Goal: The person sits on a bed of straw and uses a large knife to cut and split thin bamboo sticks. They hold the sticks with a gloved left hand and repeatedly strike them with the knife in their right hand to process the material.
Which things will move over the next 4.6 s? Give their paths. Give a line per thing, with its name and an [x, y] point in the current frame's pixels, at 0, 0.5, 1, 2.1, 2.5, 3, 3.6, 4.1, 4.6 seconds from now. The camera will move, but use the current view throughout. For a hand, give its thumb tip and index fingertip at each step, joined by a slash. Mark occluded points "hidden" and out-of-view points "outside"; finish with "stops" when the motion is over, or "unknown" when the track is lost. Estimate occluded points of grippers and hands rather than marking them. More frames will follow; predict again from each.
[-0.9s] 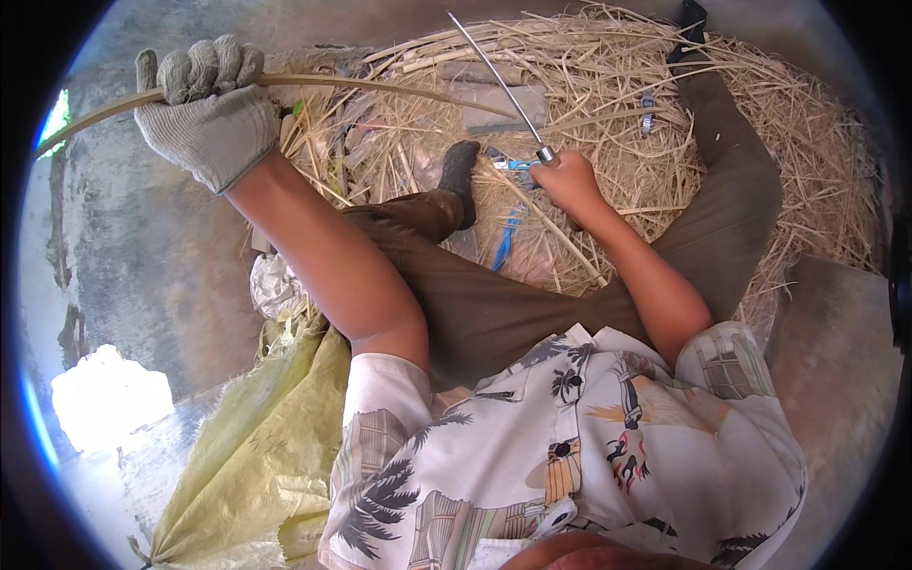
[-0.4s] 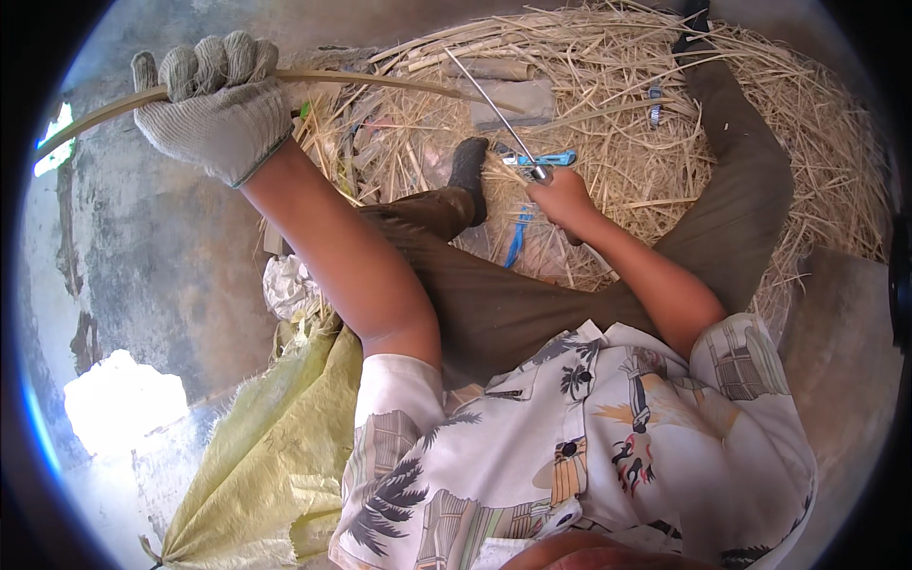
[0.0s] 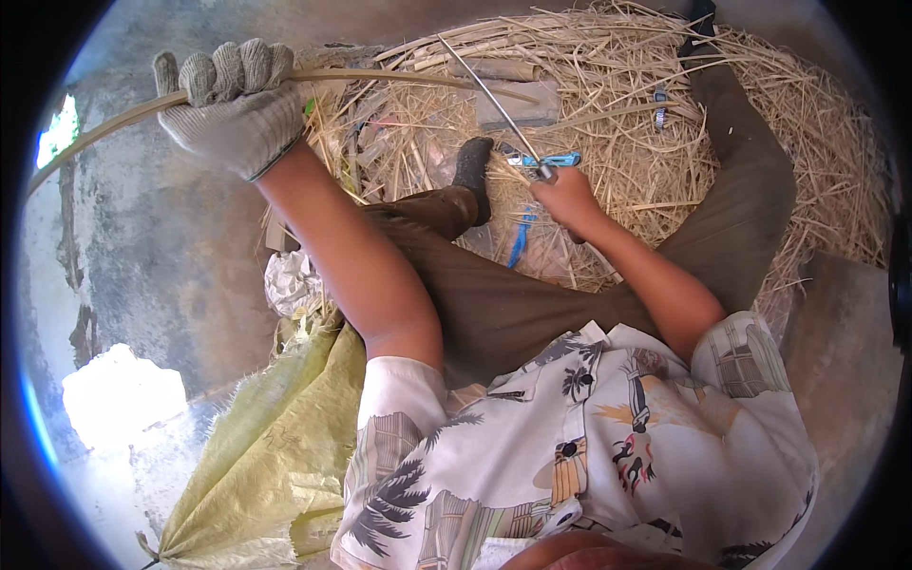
long thin bamboo strip: [311, 73] [331, 54] [341, 52] [349, 56] [363, 55] [379, 44] [375, 48] [359, 59] [366, 51]
large knife with wooden handle: [504, 117] [508, 108] [506, 103] [509, 108] [564, 162] [643, 85] [576, 154] [599, 94] [577, 166]
left hand: [161, 70]/[196, 119] [180, 33]/[212, 91] [174, 66]/[226, 66] [176, 95]/[219, 67] [173, 90]/[213, 56] [188, 81]/[234, 43] [187, 67]/[244, 34] [185, 76]/[237, 62] [191, 63]/[248, 51]
right hand: [536, 187]/[549, 199] [547, 174]/[561, 186] [547, 177]/[560, 189] [543, 184]/[556, 197] [549, 186]/[561, 198] [560, 166]/[567, 174] [562, 159]/[567, 170] [557, 169]/[568, 185] [558, 176]/[569, 188]

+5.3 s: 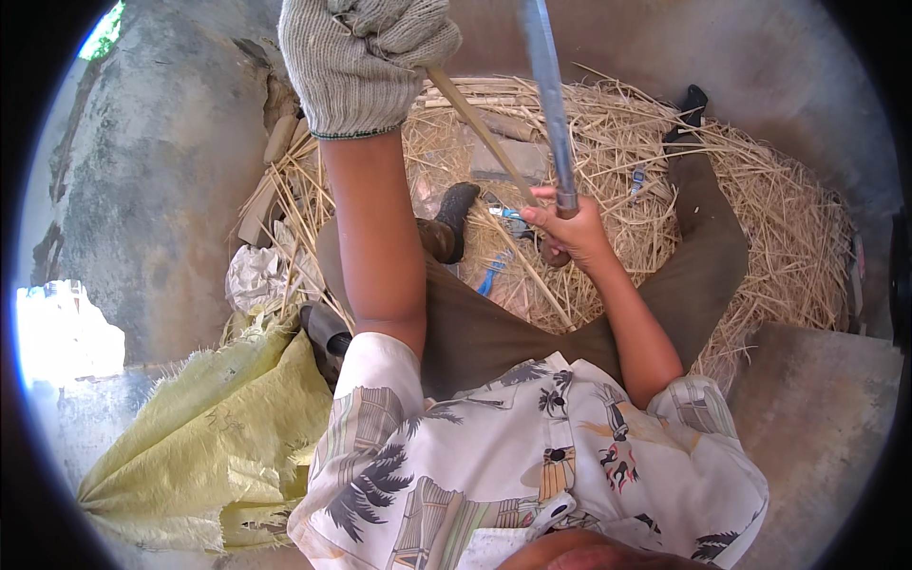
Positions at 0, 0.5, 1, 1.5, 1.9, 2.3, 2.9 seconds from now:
long thin bamboo strip: [450, 91] [648, 84] [603, 143] [140, 375] [351, 209] [377, 122] [355, 109]
large knife with wooden handle: [557, 128] [680, 90] [774, 153] [537, 286] [623, 185] [618, 198] [602, 215]
left hand: outside [572, 228]/[602, 186] [361, 205]/[423, 160] [118, 357]/[232, 307] unknown
right hand: [525, 209]/[532, 200] [609, 106]/[602, 116] [720, 100]/[680, 99] [537, 299]/[557, 313] [566, 278]/[585, 295] [552, 280]/[565, 306] [550, 296]/[560, 316]

